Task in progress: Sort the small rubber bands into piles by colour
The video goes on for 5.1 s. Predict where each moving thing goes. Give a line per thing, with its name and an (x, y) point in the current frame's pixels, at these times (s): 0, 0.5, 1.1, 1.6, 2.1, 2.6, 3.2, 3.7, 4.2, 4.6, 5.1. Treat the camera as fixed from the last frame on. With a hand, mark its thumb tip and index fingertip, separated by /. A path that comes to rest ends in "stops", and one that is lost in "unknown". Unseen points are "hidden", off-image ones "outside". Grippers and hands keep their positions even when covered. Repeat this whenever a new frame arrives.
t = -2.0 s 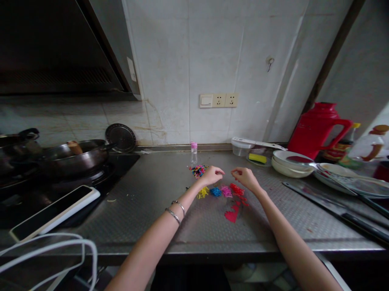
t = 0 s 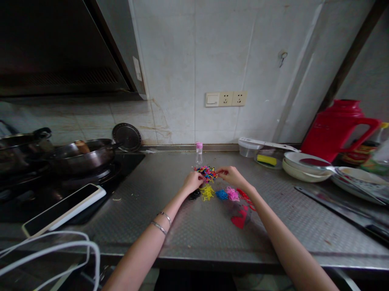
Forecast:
blue rubber band: (204, 179) (218, 177) hidden hidden hidden hidden hidden hidden hidden hidden hidden
yellow rubber band: hidden hidden hidden hidden hidden (205, 179) (206, 179) (206, 187) hidden hidden hidden
left hand: (203, 181)/(205, 180) (218, 178)/(219, 178) (220, 181)/(221, 180) (200, 175)/(201, 176) (203, 178)/(204, 178) (208, 181)/(207, 180) (207, 180)/(207, 180) (207, 187)/(207, 187) (199, 175)/(200, 177) (202, 178)/(203, 178) (203, 180)/(202, 180)
right hand: (220, 174)/(215, 174) (228, 169)/(224, 168) (227, 173)/(223, 171) (216, 181)/(215, 181) (216, 181)/(215, 182) (215, 182)/(212, 184) (218, 177)/(215, 178) (215, 180)/(214, 178) (213, 179)/(214, 179) (215, 177)/(215, 178) (215, 183)/(211, 185)

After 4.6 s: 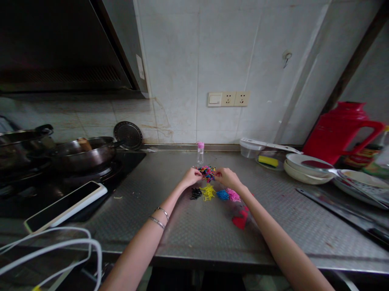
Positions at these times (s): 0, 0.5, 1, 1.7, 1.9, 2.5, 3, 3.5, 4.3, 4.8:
blue rubber band: hidden (203, 178) (203, 173) (223, 179) (226, 183) hidden hidden hidden hidden hidden
left hand: (203, 178)/(204, 178) (204, 179)/(203, 180) (204, 175)/(204, 176) (223, 180)/(224, 181) (226, 186)/(228, 186) (212, 176)/(213, 175) (197, 172)/(198, 171) (195, 174)/(195, 174) (196, 173)/(197, 173) (209, 170)/(209, 169)
right hand: (216, 177)/(216, 178) (216, 183)/(212, 185) (223, 175)/(220, 175) (232, 171)/(230, 170) (232, 171)/(230, 170) (231, 172)/(228, 172) (226, 176)/(222, 174) (225, 175)/(221, 172) (223, 170)/(221, 171) (214, 172)/(212, 172)

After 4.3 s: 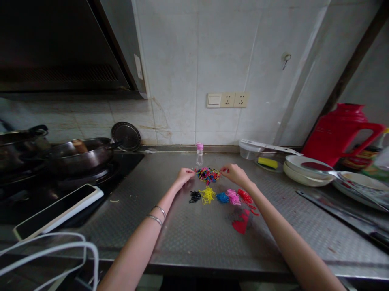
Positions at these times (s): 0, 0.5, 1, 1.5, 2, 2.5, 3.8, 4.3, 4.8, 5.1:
red rubber band: hidden hidden hidden hidden (211, 172) (220, 173) (240, 185) (244, 186) (242, 189) (239, 187)
left hand: (195, 175)/(196, 175) (209, 172)/(208, 171) (208, 175)/(209, 175) (203, 171)/(203, 172) (205, 175)/(206, 176) (207, 180)/(209, 179) (197, 174)/(198, 174) (201, 180)/(201, 181) (203, 179)/(202, 181) (204, 179)/(202, 181)
right hand: (222, 173)/(221, 173) (214, 174)/(212, 174) (212, 175)/(209, 175) (212, 178)/(209, 177) (212, 175)/(208, 174) (223, 175)/(220, 173) (243, 185)/(240, 187) (248, 188)/(244, 188) (246, 190)/(241, 191) (243, 189)/(240, 190)

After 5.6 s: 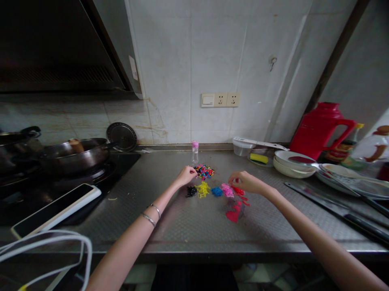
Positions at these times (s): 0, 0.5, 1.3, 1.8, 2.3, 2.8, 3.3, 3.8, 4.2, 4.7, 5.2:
blue rubber band: hidden hidden hidden hidden hidden hidden hidden (197, 175) (195, 174) (207, 176) (222, 184)
left hand: (197, 174)/(198, 177) (202, 181)/(203, 182) (199, 179)/(201, 181) (198, 180)/(200, 181) (197, 180)/(199, 181) (194, 180)/(197, 180) (191, 178)/(192, 178) (198, 178)/(197, 178) (195, 175)/(196, 177) (208, 177)/(209, 179) (221, 185)/(224, 186)
right hand: (233, 184)/(230, 185) (224, 176)/(220, 175) (215, 175)/(215, 176) (218, 169)/(218, 170) (210, 181)/(208, 182) (216, 178)/(212, 177) (217, 178)/(213, 177) (218, 176)/(216, 175) (221, 174)/(219, 174) (223, 173)/(221, 173) (225, 173)/(223, 173)

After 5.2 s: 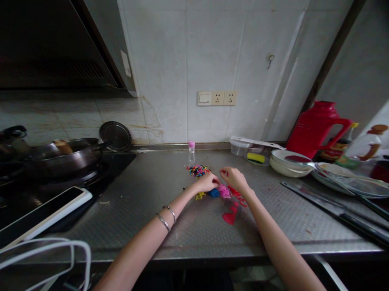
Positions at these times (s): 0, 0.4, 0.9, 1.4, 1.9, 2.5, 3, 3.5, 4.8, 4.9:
black rubber band: hidden hidden hidden (212, 174) (212, 173) (184, 183) hidden hidden hidden hidden
left hand: (218, 186)/(221, 186) (201, 170)/(202, 171) (193, 170)/(193, 172) (190, 168)/(191, 169) (191, 164)/(192, 165) (191, 168)/(192, 169) (194, 176)/(194, 176) (191, 174)/(192, 175) (212, 173)/(212, 175) (203, 168)/(204, 170)
right hand: (222, 173)/(220, 173) (222, 174)/(220, 174) (218, 176)/(213, 173) (217, 174)/(212, 172) (215, 174)/(210, 173) (192, 184)/(184, 184) (213, 164)/(209, 162) (221, 163)/(217, 161) (219, 168)/(215, 166) (217, 169)/(214, 167)

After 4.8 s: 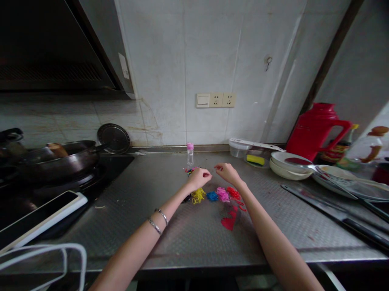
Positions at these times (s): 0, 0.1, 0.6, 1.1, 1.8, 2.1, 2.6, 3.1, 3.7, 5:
red rubber band: hidden hidden (211, 175) (209, 174) (229, 186) hidden hidden hidden hidden hidden
left hand: (211, 176)/(211, 178) (202, 171)/(203, 172) (189, 169)/(189, 171) (189, 169)/(190, 172) (192, 174)/(193, 174) (198, 180)/(197, 182) (197, 183)/(198, 184) (198, 183)/(198, 184) (197, 179)/(197, 180) (221, 177)/(221, 178)
right hand: (218, 171)/(214, 168) (216, 172)/(213, 169) (214, 177)/(207, 173) (214, 175)/(208, 173) (239, 188)/(229, 188) (234, 178)/(226, 177) (229, 177)/(224, 176) (231, 179)/(226, 178) stops

